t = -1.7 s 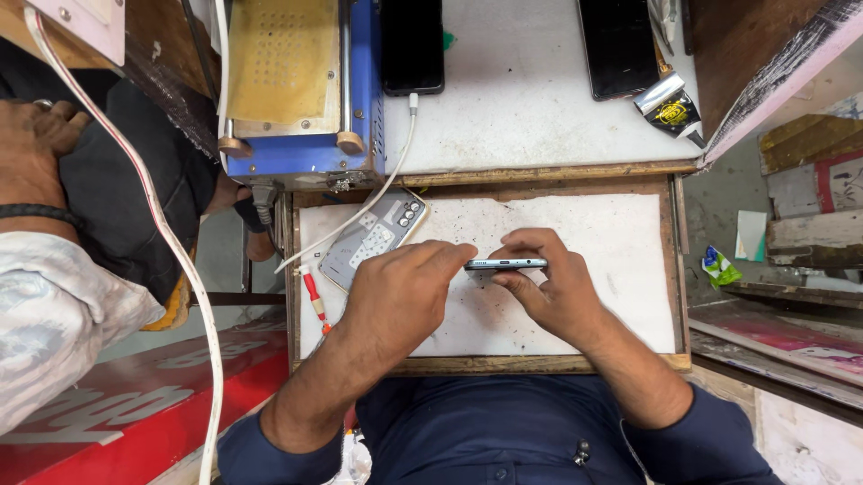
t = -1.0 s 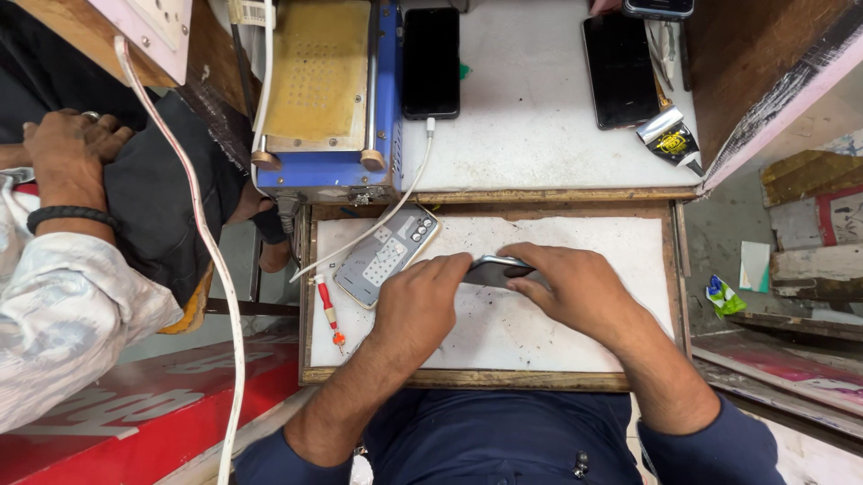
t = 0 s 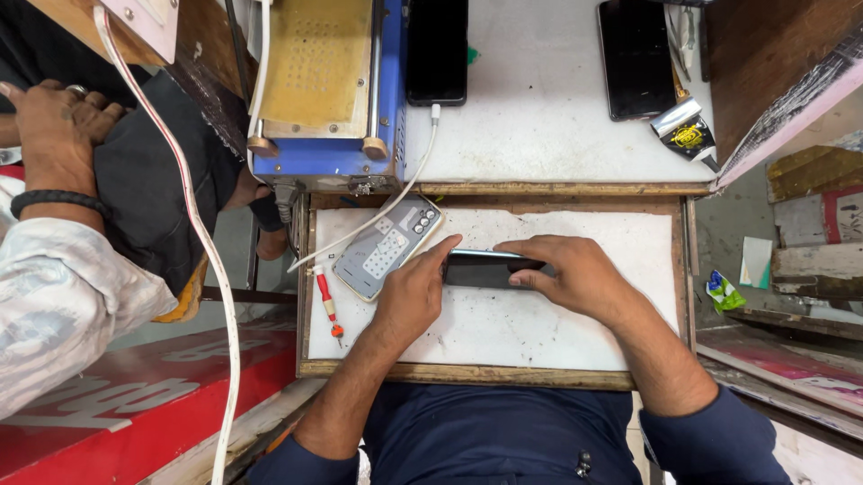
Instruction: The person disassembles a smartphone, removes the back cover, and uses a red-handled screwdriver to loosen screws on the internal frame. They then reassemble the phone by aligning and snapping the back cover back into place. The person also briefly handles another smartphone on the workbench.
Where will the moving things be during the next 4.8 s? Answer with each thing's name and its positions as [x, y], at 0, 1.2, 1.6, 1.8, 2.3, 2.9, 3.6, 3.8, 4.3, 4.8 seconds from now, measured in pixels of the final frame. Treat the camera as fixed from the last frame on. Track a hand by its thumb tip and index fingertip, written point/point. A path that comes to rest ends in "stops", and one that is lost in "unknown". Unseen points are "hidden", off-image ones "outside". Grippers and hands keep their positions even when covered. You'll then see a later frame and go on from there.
light blue smartphone without back cover: [491, 264] [505, 282] [513, 266] [514, 265] [514, 268] [513, 270] [510, 269] [521, 264] [522, 257] [548, 252]
small black camera lens cover: hidden hidden hidden hidden hidden hidden hidden hidden [511, 210] [533, 206]
left hand: [436, 272]/[454, 233] [436, 269]/[453, 252] [451, 285]/[463, 245] [451, 286]/[465, 241] [446, 278]/[460, 247] [442, 264]/[459, 247] [453, 258]/[463, 259] [487, 286]/[484, 276] [536, 329]/[521, 284] [536, 326]/[538, 294]
right hand: [510, 283]/[498, 247] [535, 287]/[532, 235] [541, 274]/[544, 221] [542, 272]/[545, 219] [543, 275]/[544, 229] [541, 276]/[539, 238] [537, 277]/[536, 222] [540, 265]/[549, 201] [550, 232]/[538, 183] [606, 205]/[553, 177]

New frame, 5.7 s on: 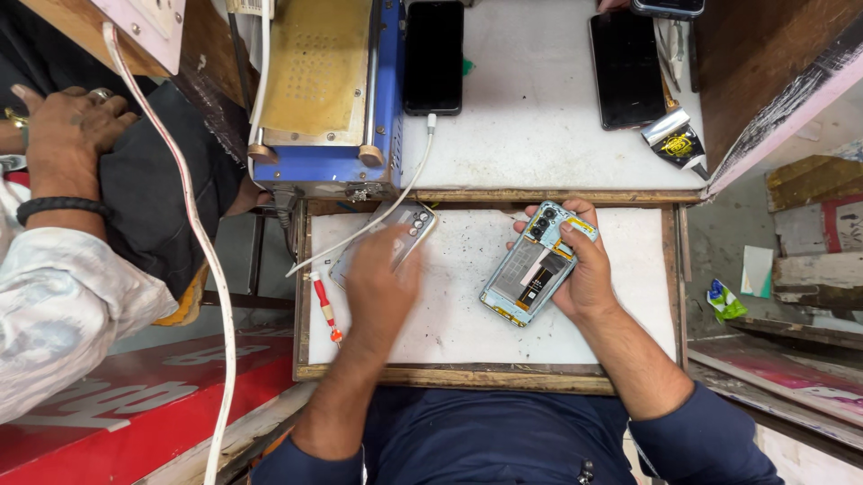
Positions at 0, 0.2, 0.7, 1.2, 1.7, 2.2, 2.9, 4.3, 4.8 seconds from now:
light blue smartphone without back cover: [535, 264] [531, 263] [528, 266] [529, 271] [525, 273] stops
small black camera lens cover: [541, 224] [538, 224] [532, 227] [530, 232] [528, 234] [524, 234] [523, 234] stops
left hand: [424, 251]/[414, 229] [359, 202]/[344, 191] [368, 198]/[361, 196] [511, 244]/[512, 229] [509, 247]/[511, 238] [509, 241]/[508, 243] [503, 236]/[503, 230] [515, 230]/[517, 234] [505, 230]/[504, 230]
right hand: [561, 225]/[565, 205] [557, 225]/[559, 208] [557, 225]/[551, 211] [540, 236]/[547, 206] [527, 242]/[541, 209] [524, 241]/[536, 210] [528, 236]/[535, 211] [526, 234]/[532, 214] [528, 234]/[528, 216]

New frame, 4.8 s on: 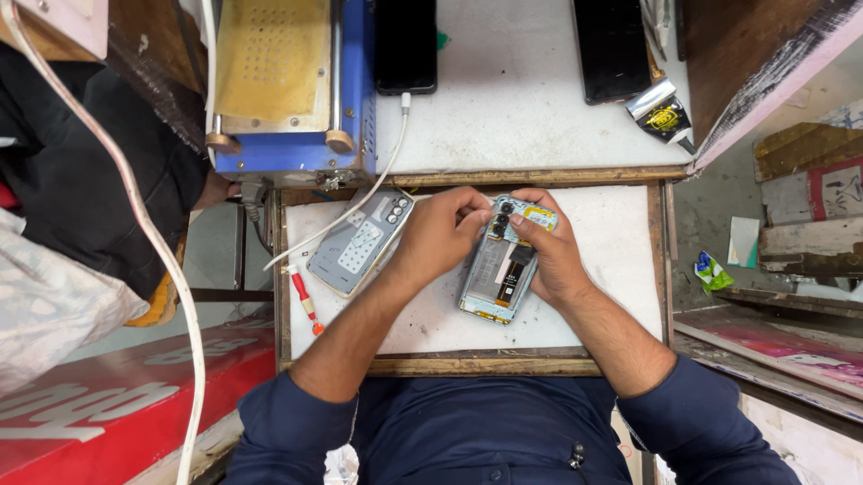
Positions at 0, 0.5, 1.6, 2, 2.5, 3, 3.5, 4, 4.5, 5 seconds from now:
light blue smartphone without back cover: [506, 260] [512, 263] [513, 262] [511, 238] [448, 238] [514, 196] [517, 191] [517, 190] [518, 193] [513, 196]
small black camera lens cover: [502, 220] [503, 226] [503, 226] [540, 195] [501, 233] [504, 250] [498, 244] [495, 242] stops
left hand: [488, 212]/[487, 213] [490, 209]/[495, 198] [459, 218]/[465, 205] [436, 260]/[444, 254] [409, 218]/[409, 213] [468, 233]/[469, 205] [477, 251]/[477, 236] [480, 249]/[484, 230] [476, 234]/[483, 229] [471, 242]/[481, 233]
right hand: [511, 216]/[512, 197] [514, 222]/[514, 203] [521, 214]/[516, 200] [561, 194]/[566, 181] [499, 240]/[489, 207] [514, 222]/[503, 183] [511, 226]/[515, 182] [500, 242]/[520, 179] [496, 241]/[508, 184] [493, 244]/[502, 187]

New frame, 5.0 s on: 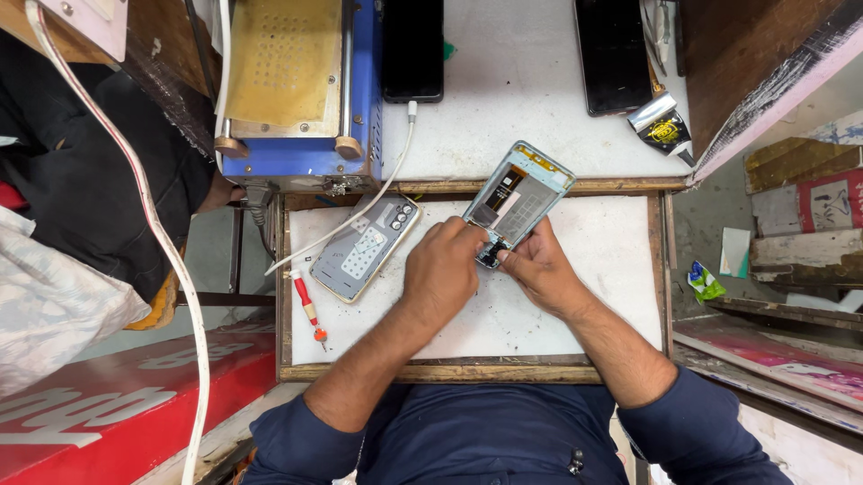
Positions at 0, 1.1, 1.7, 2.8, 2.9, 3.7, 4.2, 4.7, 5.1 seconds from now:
light blue smartphone without back cover: [516, 203] [498, 192] [500, 188] [499, 191] [496, 194] [479, 272] [480, 270] [474, 266] [470, 263]
small black camera lens cover: [492, 252] [492, 245] [495, 241] [497, 240] [500, 239] [522, 263] [512, 259] stops
left hand: [474, 248]/[484, 239] [477, 249]/[479, 234] [482, 241]/[484, 227] [465, 235]/[466, 232] [453, 239]/[451, 234] [471, 274]/[489, 261] [494, 265]/[495, 254] [503, 257]/[501, 250] [506, 257]/[503, 252]
right hand: [496, 251]/[505, 194] [500, 249]/[524, 193] [501, 244]/[503, 221] [498, 242]/[502, 224] [499, 244]/[501, 226] [518, 274]/[510, 249] [519, 267]/[524, 251] stops

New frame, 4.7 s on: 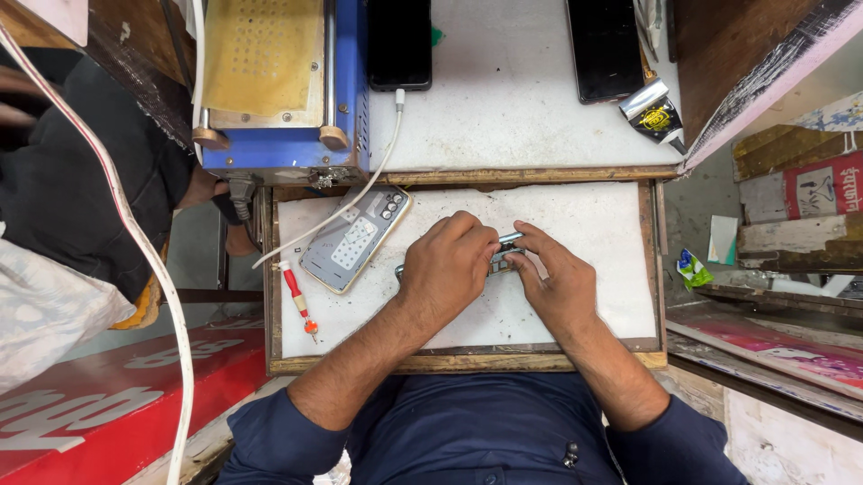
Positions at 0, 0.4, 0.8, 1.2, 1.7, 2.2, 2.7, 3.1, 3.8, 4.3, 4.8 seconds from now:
small black camera lens cover: [507, 248] [507, 244] [508, 244] [510, 246] [514, 248] [509, 238] [520, 225] [504, 221] [506, 215] [505, 217] [484, 247]
smartphone with magenta screen: hidden hidden hidden hidden [341, 243] [341, 243] [341, 243] [341, 243] [346, 242] [289, 268] [288, 277]
left hand: [494, 249]/[492, 242] [497, 249]/[494, 244] [494, 248]/[492, 243] [493, 256]/[497, 241] [497, 252]/[500, 251] [477, 246]/[476, 241] [427, 261]/[434, 248] [334, 183]/[303, 184] [355, 276]/[332, 228] [320, 279]/[266, 248] [418, 287]/[403, 250]
right hand: [507, 257]/[515, 240] [506, 255]/[513, 238] [506, 254]/[511, 239] [508, 252]/[513, 238] [515, 253]/[516, 248] [516, 251]/[520, 241] [533, 235]/[537, 224] [517, 227]/[516, 213] [519, 223]/[518, 208] [521, 224]/[520, 205] [503, 254]/[501, 228]

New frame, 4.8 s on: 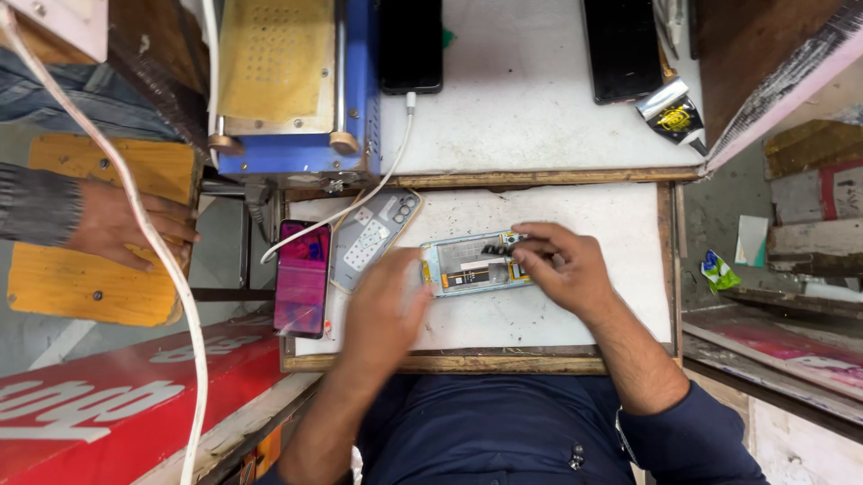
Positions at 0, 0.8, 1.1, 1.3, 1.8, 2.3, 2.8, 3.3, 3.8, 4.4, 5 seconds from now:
light blue smartphone without back cover: [481, 263] [481, 263] [481, 263] [511, 255] [493, 264] [486, 230] [505, 227] [524, 242] [494, 228] [485, 224] [486, 225]
small black camera lens cover: [498, 249] [363, 215] stops
left hand: [431, 289]/[416, 252] [454, 286]/[442, 254] [466, 296]/[456, 240] [469, 297]/[465, 235] [469, 304]/[439, 245] [521, 263]/[486, 191] [523, 251]/[493, 182] [544, 292]/[559, 277] [493, 244]/[460, 176] [511, 253]/[467, 179] [514, 261]/[460, 182]
right hand: [518, 256]/[516, 230] [588, 212]/[577, 203] [608, 250]/[589, 238] [596, 454]/[580, 452] [599, 337]/[582, 325] [519, 271]/[512, 252] [519, 263]/[525, 234] [554, 285]/[563, 236] [518, 301]/[529, 258] [529, 282]/[518, 243] [527, 268]/[523, 243]

